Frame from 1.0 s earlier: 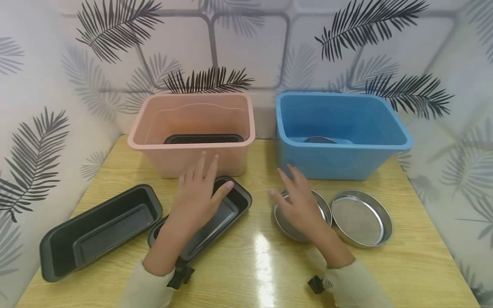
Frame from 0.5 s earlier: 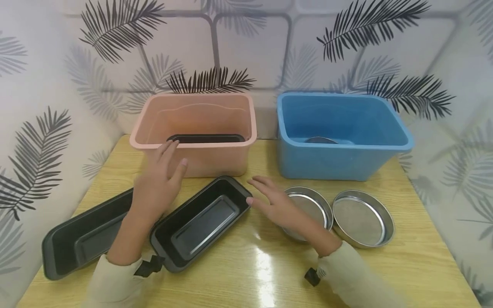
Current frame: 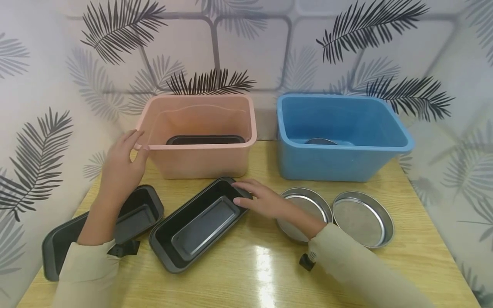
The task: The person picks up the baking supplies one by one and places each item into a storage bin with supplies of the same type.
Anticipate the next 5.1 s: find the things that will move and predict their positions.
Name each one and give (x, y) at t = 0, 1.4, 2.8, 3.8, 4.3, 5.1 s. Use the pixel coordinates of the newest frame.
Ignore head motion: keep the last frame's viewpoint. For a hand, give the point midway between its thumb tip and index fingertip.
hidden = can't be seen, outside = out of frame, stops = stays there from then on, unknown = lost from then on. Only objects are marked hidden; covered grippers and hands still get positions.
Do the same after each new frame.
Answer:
dark rectangular loaf pan: (201, 224) (201, 223) (208, 219) (200, 206) (202, 183) (213, 142)
left hand: (155, 139) (150, 127) stops
right hand: (235, 188) (230, 184) (238, 178) (240, 164) (245, 145) (254, 119)

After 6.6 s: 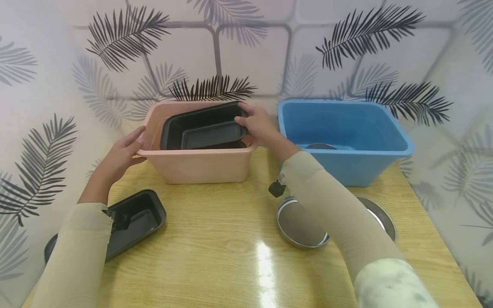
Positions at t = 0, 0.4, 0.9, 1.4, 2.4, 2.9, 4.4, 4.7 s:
dark rectangular loaf pan: (206, 129) (202, 132) (201, 134) (202, 137) (204, 145) stops
right hand: (240, 113) (230, 116) (227, 119) (225, 120) (213, 121) (186, 164) (158, 198) (158, 196)

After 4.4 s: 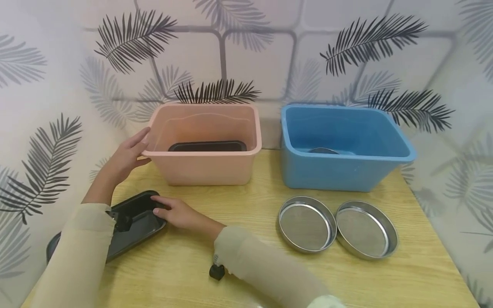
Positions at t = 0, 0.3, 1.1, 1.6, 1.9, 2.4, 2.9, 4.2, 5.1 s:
dark rectangular loaf pan: (112, 230) (112, 230) (132, 226) (153, 218) (169, 215) (189, 207) (196, 197) (220, 133) (211, 125)
right hand: (160, 199) (160, 197) (180, 193) (200, 186) (212, 184) (230, 180) (240, 168) (264, 122) (249, 116)

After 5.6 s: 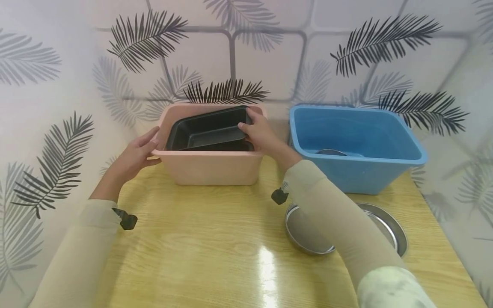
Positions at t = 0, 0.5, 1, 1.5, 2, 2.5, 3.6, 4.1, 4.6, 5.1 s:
dark rectangular loaf pan: (212, 131) (212, 135) (213, 140) (214, 142) (216, 146) stops
left hand: (167, 135) (167, 134) (167, 134) (167, 134) (167, 134) (165, 136) (188, 174) (249, 183) (284, 198) (296, 206)
right hand: (244, 118) (240, 121) (237, 125) (239, 125) (240, 121) (246, 120) (335, 135) (396, 133) unknown

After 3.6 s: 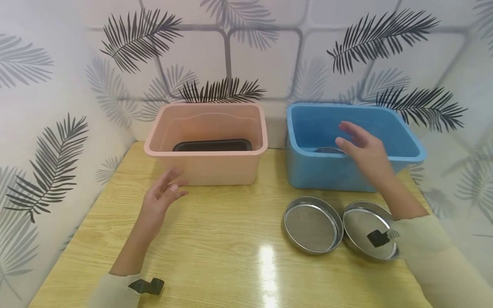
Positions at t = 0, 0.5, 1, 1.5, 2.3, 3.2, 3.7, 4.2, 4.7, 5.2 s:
round steel sieve: (313, 225) (313, 225) (313, 225) (313, 225) (312, 225) (316, 210) (334, 189) (341, 157) (341, 134) (345, 125)
left hand: (185, 174) (246, 183) (282, 198) (294, 205) (292, 207) (294, 196) (304, 174) (309, 145) (313, 127) (320, 117)
right hand: (332, 133) (394, 130) unknown

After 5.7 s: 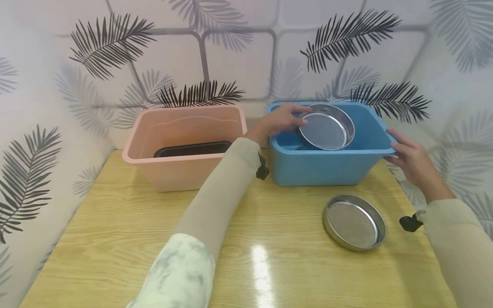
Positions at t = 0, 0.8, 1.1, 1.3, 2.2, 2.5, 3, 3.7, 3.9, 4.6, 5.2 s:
round steel sieve: (325, 127) (315, 140) (313, 141) (311, 141) stops
left hand: (305, 120) (309, 136) (308, 137) (306, 134) (310, 124) (313, 125) (316, 140) (320, 179) (324, 189) (332, 205) (329, 207)

